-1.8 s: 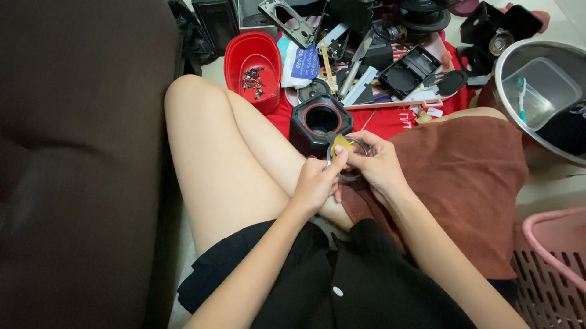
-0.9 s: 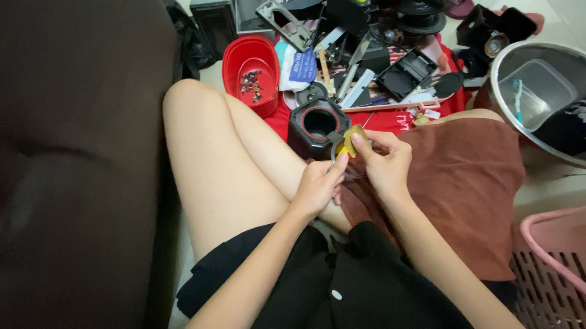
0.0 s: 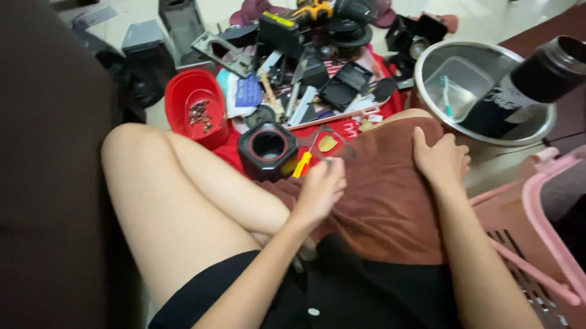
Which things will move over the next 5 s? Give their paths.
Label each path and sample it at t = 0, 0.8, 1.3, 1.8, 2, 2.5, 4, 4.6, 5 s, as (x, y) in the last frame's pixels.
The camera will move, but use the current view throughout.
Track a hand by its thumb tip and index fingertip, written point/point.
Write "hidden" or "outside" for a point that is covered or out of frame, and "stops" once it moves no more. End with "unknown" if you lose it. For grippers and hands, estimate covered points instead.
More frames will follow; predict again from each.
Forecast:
thin metal ring bracket: (328, 146) (351, 155) (364, 160) (359, 169) (347, 171) (326, 159) (381, 129) (360, 126) (294, 123)
brown cloth: (385, 192) (378, 202) (364, 195) (361, 202) (358, 204) (378, 193) (355, 196) stops
left hand: (340, 156)/(340, 177) (365, 187)/(363, 199) (367, 185)/(357, 204) (360, 190)/(354, 207) (360, 189)/(348, 204) (353, 183)/(328, 193) (355, 199)/(345, 183) (354, 195)/(345, 180) (356, 200)/(350, 184)
right hand: (416, 130)/(445, 141) (342, 159)/(334, 149) (393, 127)/(390, 124) (360, 175)/(349, 164) (344, 170)/(341, 161) (436, 133)/(465, 103) (386, 116)/(381, 122) (353, 124)/(367, 112) (277, 141)/(303, 113)

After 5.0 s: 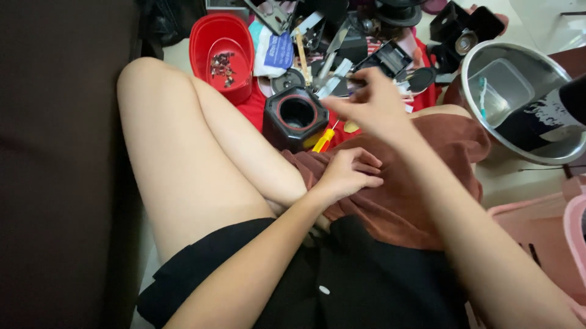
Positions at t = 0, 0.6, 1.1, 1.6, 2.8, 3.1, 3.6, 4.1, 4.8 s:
thin metal ring bracket: (342, 89) (297, 106) (299, 103) (295, 104) (296, 105) hidden hidden hidden hidden
left hand: (381, 185)/(377, 167) (382, 187)/(378, 172) (324, 204)/(323, 190) (320, 202)/(321, 189) (391, 147)/(389, 132) (373, 173)/(371, 160) (331, 133)/(322, 107) (327, 125)/(304, 83) (330, 127)/(312, 86)
right hand: (322, 104)/(352, 80) (289, 123)/(312, 101) (286, 118)/(315, 96) (281, 125)/(310, 101) (283, 126)/(313, 100) (288, 115)/(319, 87) (367, 140)/(372, 132) (356, 137)/(360, 132) (350, 130)/(353, 130)

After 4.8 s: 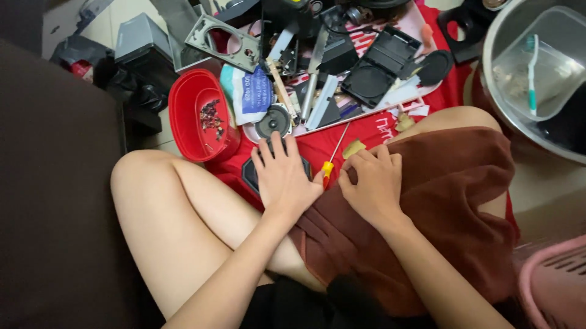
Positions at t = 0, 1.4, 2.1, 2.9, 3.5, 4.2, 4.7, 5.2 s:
tape-wrapped screwdriver: (404, 122) (404, 122) (373, 130) (328, 140) (334, 179) (251, 217) (264, 216) (265, 216)
left hand: (321, 175)/(288, 137) (340, 240)/(311, 186) (342, 242)/(317, 190) (311, 239)/(311, 217) (274, 220)/(256, 152) (276, 219)/(248, 189) (275, 218)/(259, 198) (274, 219)/(259, 201)
right hand: (343, 173)/(347, 172) (362, 219)/(378, 183) (367, 132)/(382, 115) (338, 144)/(331, 147) (304, 193)/(311, 173) (234, 222)/(231, 204) (242, 221)/(247, 203) (245, 219)/(250, 204)

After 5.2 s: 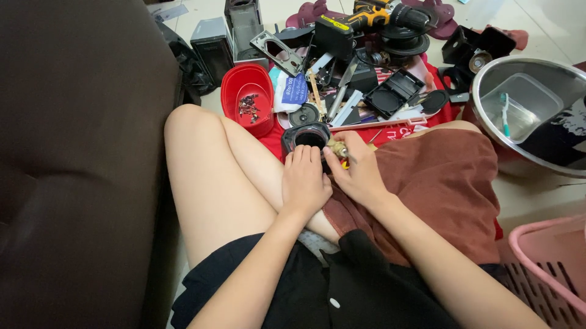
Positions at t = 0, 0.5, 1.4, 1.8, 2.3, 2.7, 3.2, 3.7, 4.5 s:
tape-wrapped screwdriver: (340, 150) (338, 151) (342, 155) (346, 158) stops
right hand: (323, 151)/(330, 139) (322, 151)/(328, 140) (324, 149)/(331, 145) (333, 144)/(330, 147) (335, 142)/(328, 148) (334, 145)/(326, 142) (336, 145)/(330, 143) stops

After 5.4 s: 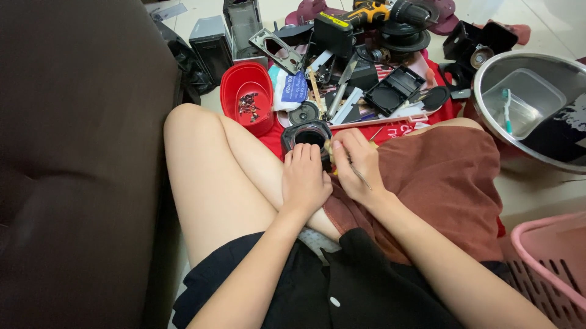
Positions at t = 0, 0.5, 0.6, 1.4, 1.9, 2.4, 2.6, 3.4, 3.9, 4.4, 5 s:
tape-wrapped screwdriver: (347, 156) (348, 155) (347, 156) (348, 157) (349, 156) (350, 155) (352, 155) (347, 158) (345, 159) (345, 147) (294, 140)
left hand: (324, 177)/(318, 158) (325, 177)/(319, 158) (325, 176)/(319, 157) (325, 177)/(319, 158) (325, 176)/(320, 159) (324, 177)/(320, 158) (326, 176)/(320, 157) (325, 176)/(320, 157) (325, 177)/(319, 157) (337, 170)/(336, 132) (310, 145)/(292, 135)
right hand: (335, 142)/(327, 146) (339, 140)/(330, 144) (336, 143)/(329, 146) (339, 138)/(332, 144) (338, 137)/(332, 143) (341, 135)/(333, 142) (342, 135)/(333, 142) (336, 141)/(330, 146) (329, 148)/(331, 147) (328, 151)/(336, 136) (320, 169)/(317, 139)

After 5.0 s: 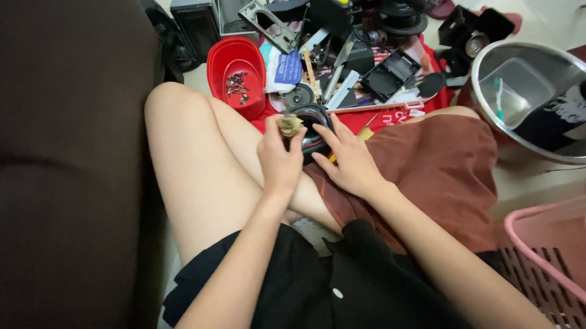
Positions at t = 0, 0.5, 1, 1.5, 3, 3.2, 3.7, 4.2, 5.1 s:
tape-wrapped screwdriver: (290, 125) (292, 138) (285, 134) (292, 138) stops
left hand: (307, 130)/(288, 119) (311, 144)/(291, 130) (306, 137)/(286, 126) (311, 139)/(292, 128) (311, 141)/(297, 130) (309, 139)/(294, 126) (311, 139)/(298, 128) (314, 142)/(299, 131) (311, 137)/(296, 128)

